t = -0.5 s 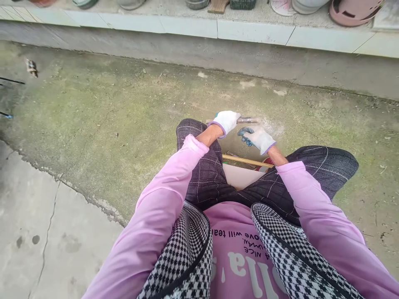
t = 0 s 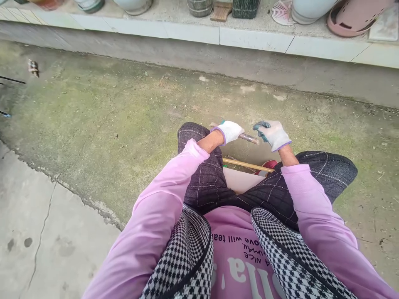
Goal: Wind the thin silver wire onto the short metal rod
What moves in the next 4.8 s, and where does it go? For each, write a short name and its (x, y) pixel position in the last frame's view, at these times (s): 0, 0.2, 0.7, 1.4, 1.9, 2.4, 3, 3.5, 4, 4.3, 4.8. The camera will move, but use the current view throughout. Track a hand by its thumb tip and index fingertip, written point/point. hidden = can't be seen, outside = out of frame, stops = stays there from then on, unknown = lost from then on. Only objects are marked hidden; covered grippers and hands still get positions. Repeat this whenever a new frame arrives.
small paintbrush with wooden handle and silver metal band: (236, 134) (240, 130) (236, 127) (240, 122) (235, 131) (239, 123) (238, 131) (238, 123) (236, 132) (239, 125) (236, 129)
left hand: (235, 133)/(237, 134) (240, 131)/(242, 131) (232, 126)/(233, 128) (240, 123)/(241, 123) (234, 130)/(235, 132) (239, 124)/(241, 124) (237, 131)/(240, 132) (235, 122)/(238, 123) (235, 130)/(237, 132) (237, 125)/(241, 125) (234, 127)/(235, 130)
right hand: (253, 129)/(252, 131) (250, 127)/(252, 128) (244, 138)/(242, 139) (244, 133)/(243, 134) (253, 129)/(249, 131) (243, 134)/(244, 135) (252, 128)/(252, 129) (239, 136)/(240, 134) (252, 129)/(251, 129) (243, 132)/(245, 131) (245, 131)/(247, 132)

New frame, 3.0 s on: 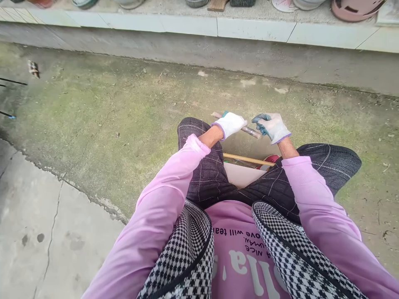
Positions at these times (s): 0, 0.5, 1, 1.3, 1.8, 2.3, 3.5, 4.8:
small paintbrush with wooden handle and silver metal band: (238, 125) (238, 117) (236, 126) (239, 119) (236, 123) (240, 116) (241, 118) (236, 123)
left hand: (237, 125)/(240, 126) (235, 117)/(237, 118) (235, 124)/(237, 127) (237, 119)/(241, 119) (233, 121)/(235, 124) (238, 118)/(241, 118) (241, 120)/(243, 120) (233, 122)/(234, 125)
right hand: (252, 122)/(252, 123) (238, 131)/(240, 128) (252, 123)/(251, 123) (243, 126)/(245, 125) (245, 125)/(247, 126) (242, 125)/(245, 123) (241, 124)/(247, 124) (241, 134)/(239, 133)

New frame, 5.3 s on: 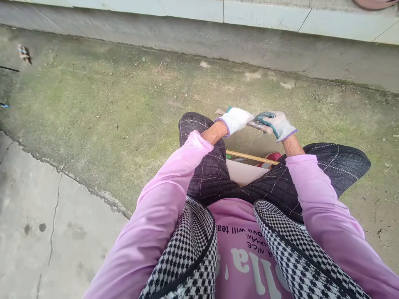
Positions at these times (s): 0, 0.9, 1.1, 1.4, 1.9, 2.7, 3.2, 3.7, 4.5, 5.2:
small paintbrush with wooden handle and silver metal band: (246, 121) (245, 123) (246, 121) (243, 115) (242, 122) (241, 119) (245, 118) (241, 118) (240, 115) (243, 114)
left hand: (243, 120)/(247, 121) (242, 121)/(245, 122) (243, 120)/(247, 120) (240, 114)/(242, 115) (241, 120)/(243, 122) (238, 118)/(239, 120) (242, 117)/(245, 118) (237, 117)/(238, 119) (237, 114)/(237, 116) (242, 115)/(243, 116)
right hand: (254, 119)/(256, 120) (256, 119)/(259, 120) (252, 119)/(257, 120) (242, 128)/(244, 124) (257, 123)/(257, 122) (251, 122)/(252, 122) (247, 120)/(253, 121) (250, 124)/(250, 122) (244, 128)/(246, 126) (239, 126)/(246, 125)

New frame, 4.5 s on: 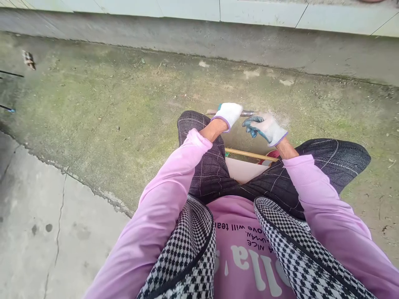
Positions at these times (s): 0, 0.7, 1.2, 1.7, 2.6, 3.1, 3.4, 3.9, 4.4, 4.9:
small paintbrush with wooden handle and silver metal band: (238, 113) (241, 111) (239, 120) (239, 112) (241, 111) (239, 119) (243, 114) (234, 121) (254, 98) (186, 121)
left hand: (234, 111)/(235, 114) (240, 112)/(241, 113) (237, 118)/(239, 121) (236, 111)/(238, 113) (239, 112)/(241, 113) (237, 118)/(239, 120) (240, 114)/(243, 114) (233, 121)/(234, 123) (257, 111)/(254, 104) (201, 124)/(198, 111)
right hand: (241, 125)/(244, 124) (237, 123)/(244, 122) (253, 118)/(254, 117) (239, 126)/(240, 122) (241, 123)/(245, 120) (255, 115)/(255, 115) (244, 120)/(250, 120) (254, 121)/(253, 121) (252, 120)/(259, 122) (257, 140)/(258, 140)

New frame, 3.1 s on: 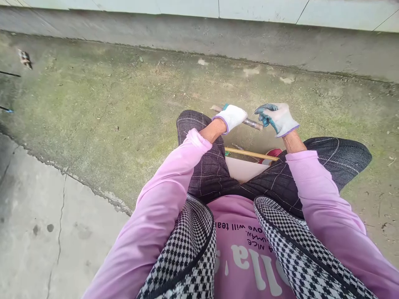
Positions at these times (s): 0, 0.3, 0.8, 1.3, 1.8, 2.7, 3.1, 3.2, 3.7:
small paintbrush with wooden handle and silver metal band: (239, 118) (242, 113) (233, 120) (254, 97) (185, 121) (234, 116) (254, 121) (247, 117) (255, 104)
left hand: (236, 116)/(238, 119) (240, 113)/(243, 113) (233, 120)/(234, 121) (257, 110)/(254, 103) (200, 124)/(196, 110) (251, 128)/(241, 121) (275, 132)/(259, 126) (268, 127)/(252, 124) (272, 93)/(253, 96)
right hand: (255, 114)/(255, 114) (244, 118)/(249, 119) (254, 120)/(253, 120) (252, 119)/(259, 121) (258, 139)/(258, 139) (265, 111)/(259, 108) (252, 140)/(246, 142) (250, 141)/(244, 141) unknown

